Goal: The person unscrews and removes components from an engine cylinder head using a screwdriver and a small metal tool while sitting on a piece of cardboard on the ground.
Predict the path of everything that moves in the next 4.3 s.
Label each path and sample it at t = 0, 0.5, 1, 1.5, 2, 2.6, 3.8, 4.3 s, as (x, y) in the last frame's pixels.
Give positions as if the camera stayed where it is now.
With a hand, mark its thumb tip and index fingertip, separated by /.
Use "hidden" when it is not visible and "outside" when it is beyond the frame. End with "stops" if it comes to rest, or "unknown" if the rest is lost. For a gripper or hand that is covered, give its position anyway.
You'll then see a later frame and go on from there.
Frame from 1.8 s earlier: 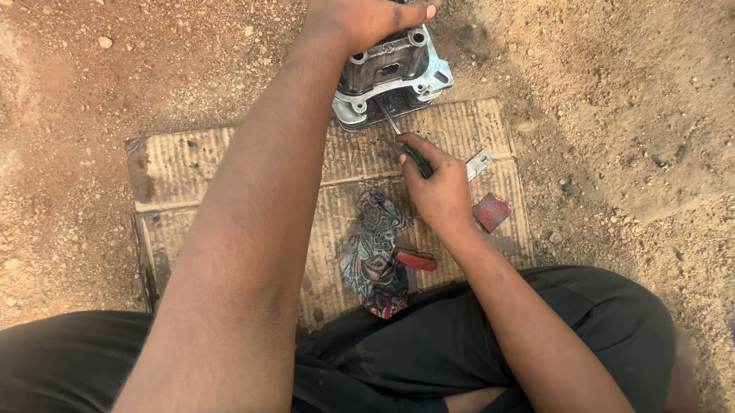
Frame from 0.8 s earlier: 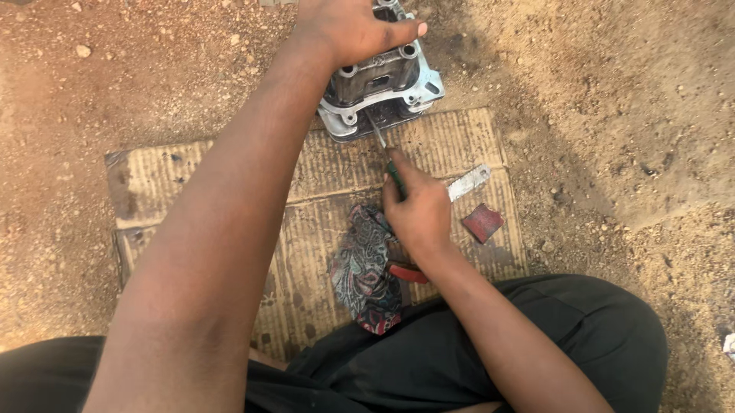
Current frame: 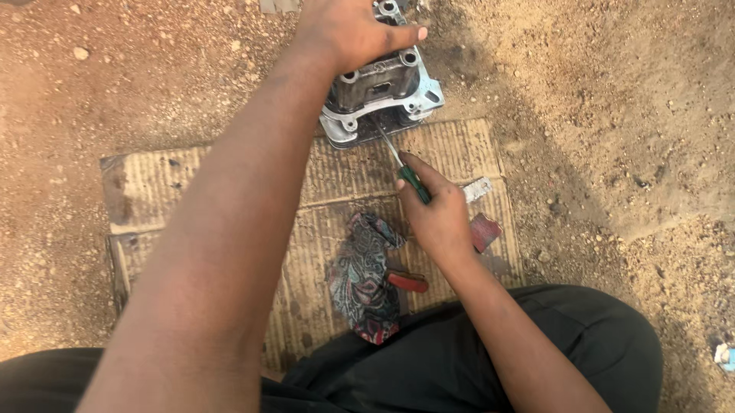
finned metal engine cylinder head: (379, 83) (382, 81) (376, 72) (376, 80) (368, 76) (395, 97) (387, 82) (379, 107)
green-handled screwdriver: (403, 169) (412, 154) (410, 169) (446, 166) (473, 136) (486, 128) (529, 115) (462, 177)
left hand: (423, 43)/outside (420, 40)/outside (419, 28)/outside (365, 89)/(361, 12) (390, 97)/outside (388, 75)/(328, 3) (381, 55)/(354, 13) (383, 63)/(351, 6)
right hand: (403, 182)/(406, 153) (419, 179)/(419, 150) (412, 188)/(410, 147) (440, 183)/(449, 153) (461, 150)/(475, 126) (473, 135)/(489, 115) (521, 122)/(528, 106) (467, 194)/(462, 166)

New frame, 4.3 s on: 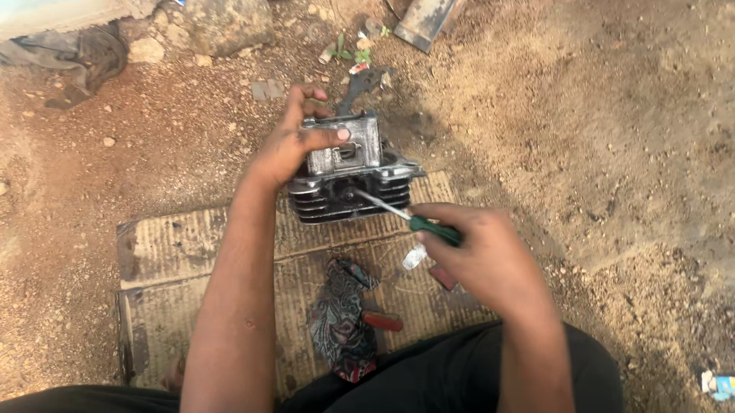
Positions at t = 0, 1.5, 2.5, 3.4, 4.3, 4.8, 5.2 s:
finned metal engine cylinder head: (348, 168) (355, 168) (354, 160) (355, 163) (368, 177) (366, 177) (361, 177)
green-handled screwdriver: (415, 223) (377, 207) (359, 182) (378, 185) (361, 221) (382, 222) (385, 211)
left hand: (345, 134)/(320, 92) (350, 138)/(327, 105) (351, 133)/(332, 108) (349, 134)/(331, 111) (371, 147)/(327, 117) (371, 145)/(331, 124) (369, 150)/(333, 116)
right hand: (418, 237)/(415, 213) (373, 218)/(382, 213) (379, 190)/(390, 170) (396, 194)/(404, 173) (363, 245)/(374, 226) (379, 244)/(383, 209) (396, 225)/(412, 205)

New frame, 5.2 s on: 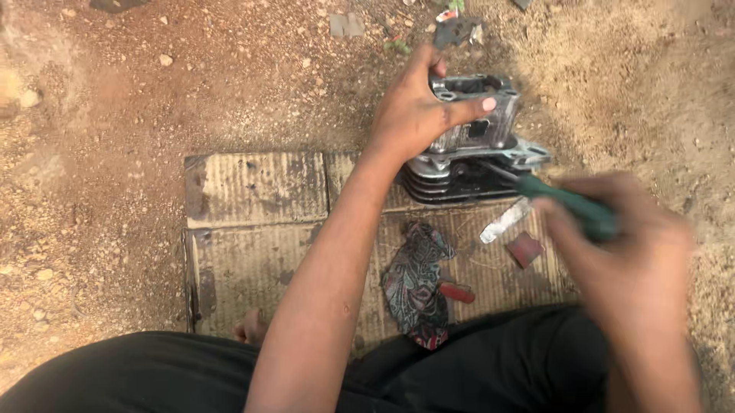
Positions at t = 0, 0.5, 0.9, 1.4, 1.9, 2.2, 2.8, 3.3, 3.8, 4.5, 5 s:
finned metal engine cylinder head: (469, 140) (480, 139) (486, 136) (477, 138) (482, 135) (478, 135) (479, 137) (478, 134) (483, 138) (478, 140) (475, 132)
green-handled screwdriver: (529, 186) (536, 187) (533, 188) (522, 170) (531, 175) (506, 197) (512, 187) (529, 188) (533, 183) (520, 187) (529, 181)
left hand: (495, 110)/(445, 61) (505, 107)/(449, 31) (505, 98)/(438, 29) (495, 99)/(430, 24) (500, 103)/(445, 26) (495, 100)/(436, 18) (495, 102)/(432, 23) (492, 97)/(431, 25) (500, 103)/(434, 23) (498, 101)/(431, 27) (495, 93)/(424, 24)
right hand: (544, 203)/(570, 183) (542, 211)/(567, 200) (530, 228)/(558, 201) (537, 180)/(559, 172) (523, 188)/(547, 175) (498, 219)/(518, 213) (507, 209)/(529, 200) (546, 208)/(572, 199) (547, 192)/(569, 189) (525, 203)/(550, 196) (509, 173)/(527, 164)

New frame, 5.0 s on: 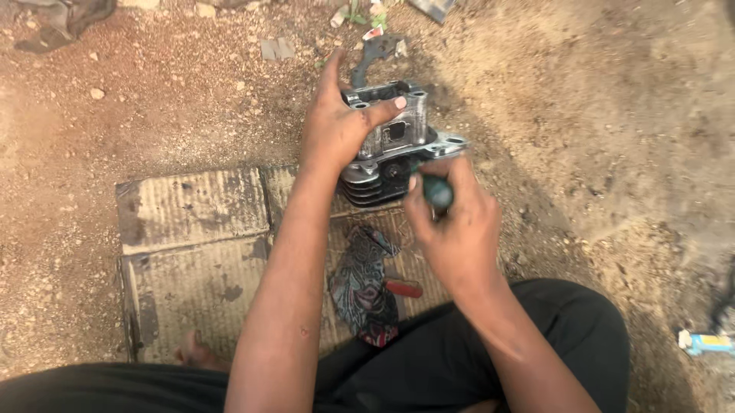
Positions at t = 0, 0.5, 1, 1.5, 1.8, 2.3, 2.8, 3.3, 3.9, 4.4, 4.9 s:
finned metal engine cylinder head: (393, 145) (419, 135) (398, 138) (395, 137) (398, 140) (397, 141) (407, 133) (399, 132) stops
green-handled screwdriver: (432, 187) (421, 207) (450, 174) (447, 179) (449, 177) (457, 155) (469, 169) (473, 177) (450, 157) stops
left hand: (403, 109)/(335, 49) (421, 91)/(337, 22) (410, 103)/(348, 40) (406, 102)/(345, 43) (407, 105)/(348, 46) (413, 114)/(353, 48) (419, 105)/(357, 39) (410, 98)/(351, 40) (410, 90)/(351, 41) (405, 91)/(349, 50) (407, 92)/(351, 51)
right hand: (414, 180)/(428, 171) (403, 191)/(416, 180) (458, 178)/(459, 172) (457, 173)/(464, 175) (464, 171)/(465, 177) (435, 142)/(432, 146) (485, 164)/(479, 168) (508, 173)/(490, 178) (472, 151)/(458, 157) (471, 148)/(459, 155) (477, 145)/(463, 156)

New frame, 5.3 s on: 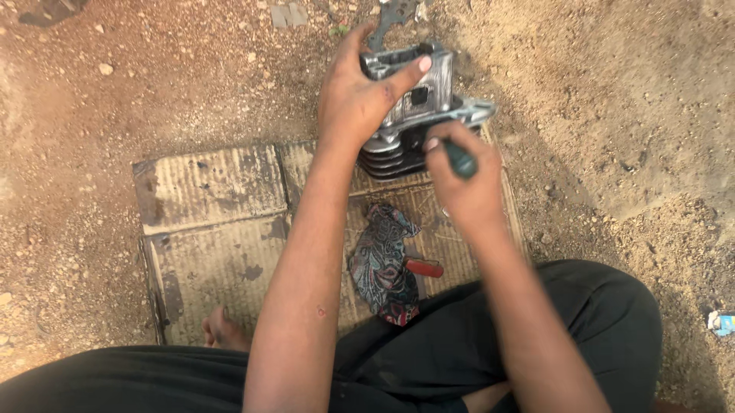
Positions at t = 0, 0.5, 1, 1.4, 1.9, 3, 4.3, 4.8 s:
green-handled screwdriver: (452, 153) (495, 146) (454, 160) (459, 154) (489, 172) (464, 160) (513, 162) (477, 162)
left hand: (431, 68)/(367, 23) (429, 63)/(366, 18) (434, 66)/(369, 19) (429, 66)/(370, 23) (437, 85)/(380, 30) (438, 79)/(373, 19) (435, 70)/(370, 13) (436, 77)/(374, 16)
right hand: (431, 145)/(427, 147) (529, 148)/(513, 147) (463, 176)/(457, 173) (477, 154)/(464, 163) (466, 160)/(458, 167) (462, 162)/(455, 167) (544, 163)/(522, 174) (498, 152)/(482, 169)

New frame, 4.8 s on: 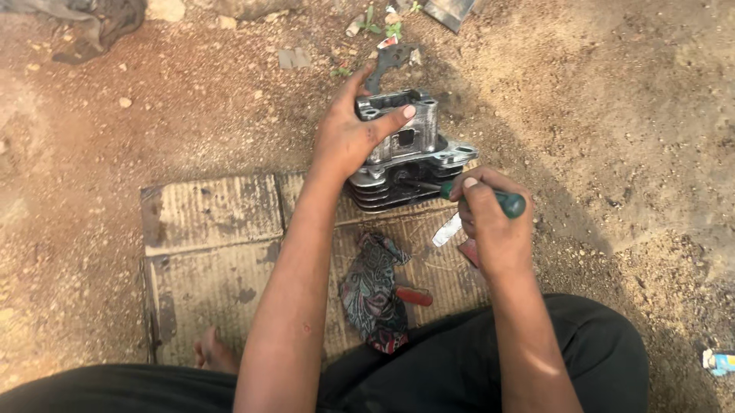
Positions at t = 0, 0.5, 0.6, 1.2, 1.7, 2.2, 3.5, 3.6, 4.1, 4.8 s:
green-handled screwdriver: (450, 190) (474, 191) (472, 191) (559, 175) (514, 185) (434, 202) (479, 211) (472, 195) (447, 201) (447, 182)
left hand: (416, 116)/(365, 65) (415, 113)/(366, 66) (413, 113)/(365, 69) (410, 118)/(362, 72) (409, 116)/(352, 60) (412, 116)/(351, 57) (406, 106)/(348, 52) (406, 105)/(349, 54) (409, 110)/(351, 56) (407, 109)/(357, 54)
right hand: (469, 182)/(455, 196) (505, 181)/(502, 184) (508, 179)/(501, 183) (601, 166)/(584, 180) (529, 180)/(518, 192) (448, 204)/(452, 206) (517, 198)/(515, 214) (507, 202)/(505, 217) (465, 202)/(469, 213) (452, 181)/(454, 186)

